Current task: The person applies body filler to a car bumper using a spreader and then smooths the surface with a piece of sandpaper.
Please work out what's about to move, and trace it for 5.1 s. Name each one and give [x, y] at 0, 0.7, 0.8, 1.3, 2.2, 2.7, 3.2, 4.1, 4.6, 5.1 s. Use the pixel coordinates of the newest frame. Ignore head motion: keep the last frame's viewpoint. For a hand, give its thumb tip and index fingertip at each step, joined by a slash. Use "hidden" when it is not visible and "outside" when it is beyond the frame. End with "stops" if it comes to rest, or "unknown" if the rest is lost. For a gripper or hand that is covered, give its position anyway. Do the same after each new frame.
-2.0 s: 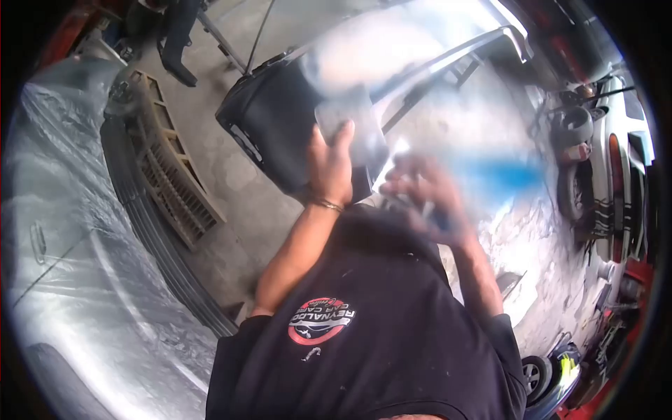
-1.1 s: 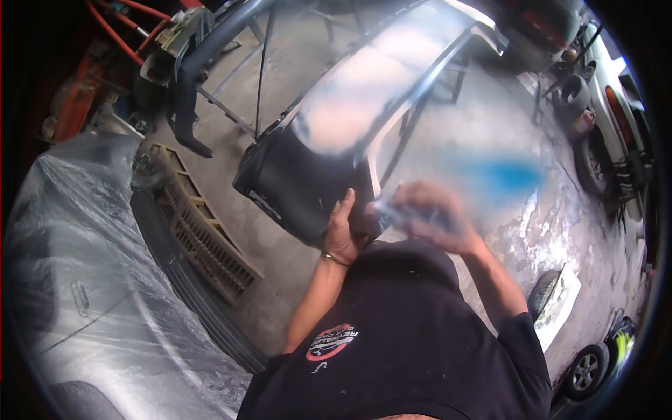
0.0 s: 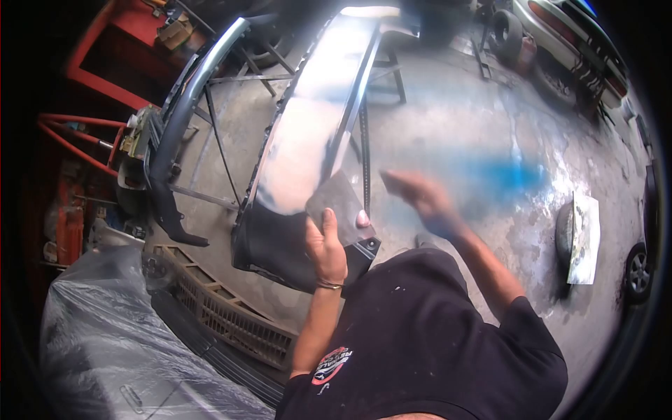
large metal plate with pink filler: [340, 210] [286, 222] [312, 225] [303, 243] [296, 262] [339, 270] [353, 264] [306, 294] [324, 315] [329, 335]
small metal spreader: [397, 183] [346, 229] [347, 242] [371, 232] [324, 267] [363, 252] [388, 248] [368, 285] [388, 219] [359, 208]
left hand: [322, 212]/[325, 201] [270, 229]/[269, 224] [301, 234]/[302, 225] [296, 242]/[290, 231] [289, 261]/[291, 252] [329, 270]/[327, 261] [353, 267]/[344, 270] [303, 299]/[296, 296] [316, 320]/[309, 310] [323, 345]/[318, 338]
right hand: [405, 191]/[392, 180] [352, 249]/[342, 242] [346, 262]/[336, 246] [382, 245]/[365, 237] [329, 267]/[315, 272] [383, 262]/[363, 260] [413, 251]/[392, 259] [393, 286]/[373, 290] [384, 224]/[360, 212] [358, 212]/[345, 214]

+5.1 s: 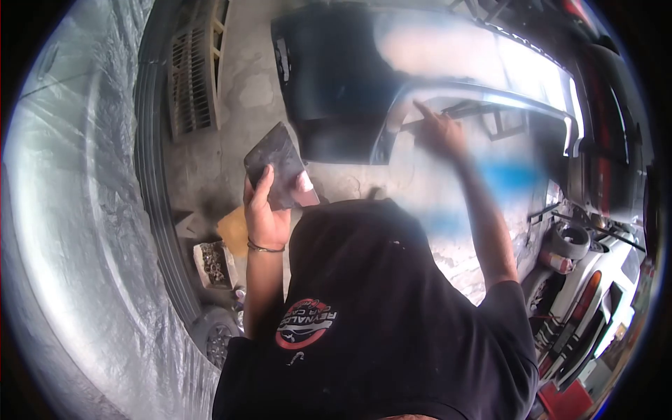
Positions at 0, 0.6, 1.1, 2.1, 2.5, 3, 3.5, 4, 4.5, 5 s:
large metal plate with pink filler: [281, 168] [290, 178] [297, 181] [355, 131] [384, 134] [336, 118] [368, 148] [353, 99] [360, 105] [360, 104]
small metal spreader: [428, 132] [445, 107] [435, 103] [469, 141] [401, 166] [384, 179] [425, 174] [435, 147] [438, 99] [431, 111]
left hand: [266, 169]/[268, 157] [275, 181]/[273, 165] [278, 185]/[284, 174] [348, 124]/[347, 117] [384, 133]/[377, 117] [335, 115]/[330, 107] [366, 135]/[368, 119] [351, 94]/[349, 84] [352, 99]/[350, 93] [353, 97]/[351, 92]
right hand: [424, 132]/[416, 119] [437, 122]/[437, 111] [442, 111]/[433, 108] [480, 148]/[467, 130] [396, 174]/[393, 162] [381, 197]/[369, 181] [428, 191]/[420, 171] [425, 159]/[424, 147] [422, 108]/[421, 97] [416, 118]/[416, 105]

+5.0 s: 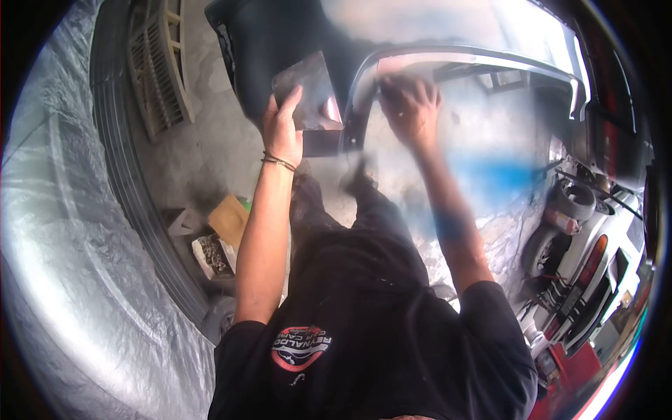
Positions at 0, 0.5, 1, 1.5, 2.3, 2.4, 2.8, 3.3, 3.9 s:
large metal plate with pink filler: [309, 93] [308, 92] [308, 88] [307, 90] [307, 92] [306, 91] [307, 92] [309, 92] [341, 108]
small metal spreader: [405, 86] [419, 67] [419, 83] [422, 70] [410, 66] [408, 66] [400, 91] [415, 67] [406, 142]
left hand: [297, 88]/[296, 80] [296, 88]/[296, 79] [296, 83]/[297, 75] [297, 85]/[297, 76] [299, 85]/[300, 76] [299, 85]/[301, 77] [300, 86]/[303, 78] [300, 85]/[304, 79] [332, 100]/[332, 87]
right hand: [387, 96]/[385, 81] [399, 75]/[400, 61] [402, 89]/[401, 75] [404, 83]/[402, 68] [390, 76]/[388, 60] [388, 79]/[385, 63] [386, 106]/[379, 94] [396, 77]/[396, 60] [396, 168]/[399, 138]

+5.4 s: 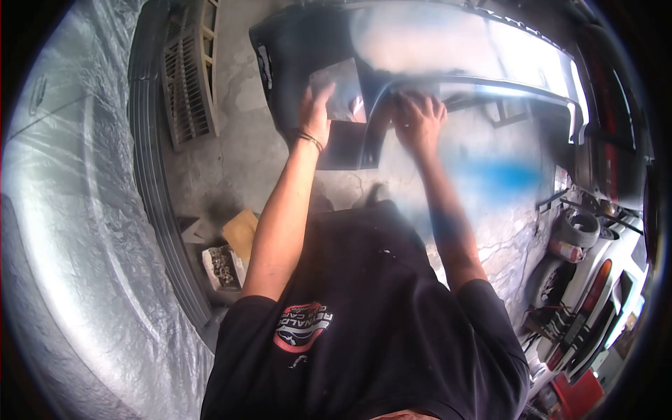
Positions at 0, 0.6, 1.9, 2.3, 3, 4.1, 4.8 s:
small metal spreader: [416, 99] [413, 116] [400, 114] [410, 125] [416, 100] [428, 97] [411, 108]
right hand: [400, 109]/[397, 92] [402, 125]/[398, 112] [387, 123]/[384, 112] [398, 134]/[395, 120] [401, 110]/[397, 95] [414, 106]/[410, 91] [398, 116]/[395, 106]

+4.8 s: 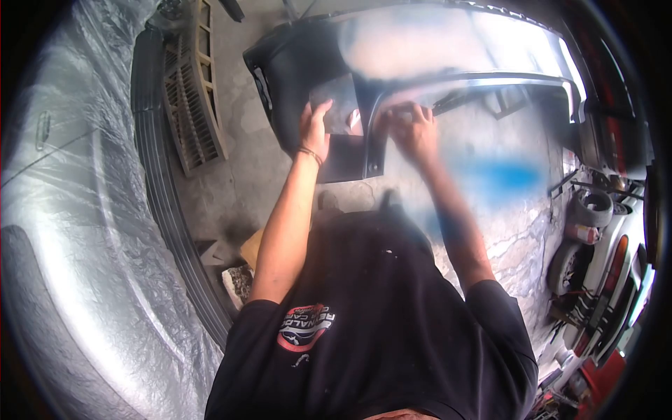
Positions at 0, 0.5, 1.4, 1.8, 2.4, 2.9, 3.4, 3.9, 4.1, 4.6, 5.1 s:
large metal plate with pink filler: [337, 105] [344, 121] [303, 184] [311, 181] [317, 181] [320, 183] [328, 172] [352, 150] [324, 127] [330, 113] [331, 112]
small metal spreader: [407, 113] [403, 151] [405, 110] [392, 149] [395, 134] [406, 126] [422, 171] [393, 180] [407, 161] [391, 137] [401, 140]
left hand: [327, 102]/[328, 93] [335, 115]/[334, 105] [291, 188]/[296, 174] [299, 186]/[304, 173] [305, 183]/[311, 170] [309, 185]/[315, 171] [318, 172]/[319, 157] [345, 148]/[341, 134] [314, 127]/[310, 117] [318, 111]/[316, 101] [319, 109]/[320, 100]
right hand: [395, 122]/[391, 114] [398, 163]/[395, 152] [392, 122]/[386, 106] [381, 163]/[376, 150] [386, 149]/[381, 136] [406, 138]/[402, 123] [416, 183]/[413, 169] [396, 196]/[380, 186] [400, 177]/[391, 166] [380, 152]/[375, 137] [390, 151]/[385, 140]

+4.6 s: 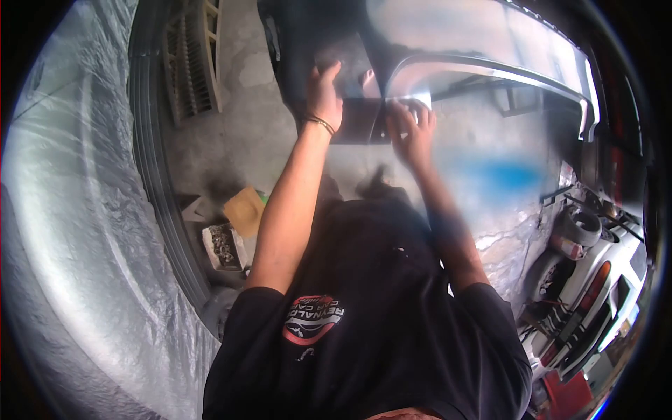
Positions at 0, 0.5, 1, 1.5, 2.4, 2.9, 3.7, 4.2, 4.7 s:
large metal plate with pink filler: [348, 68] [350, 67] [351, 68] [350, 72] [353, 69] [352, 70] [353, 68] [351, 69] [356, 83]
small metal spreader: [410, 105] [418, 111] [405, 106] [409, 95] [423, 90] [410, 102] [425, 84] [402, 108] [405, 134]
left hand: [336, 63]/[333, 54] [338, 61]/[340, 53] [340, 59]/[346, 53] [342, 61]/[349, 52] [343, 60]/[349, 52] [344, 60]/[352, 52] [344, 59]/[352, 50] [344, 58]/[352, 50] [348, 78]/[354, 69]
right hand: [394, 119]/[393, 101] [404, 120]/[401, 108] [395, 104]/[402, 92] [391, 96]/[398, 81] [405, 89]/[412, 76] [390, 112]/[392, 91] [406, 86]/[414, 69] [384, 116]/[384, 97] [398, 149]/[399, 124]

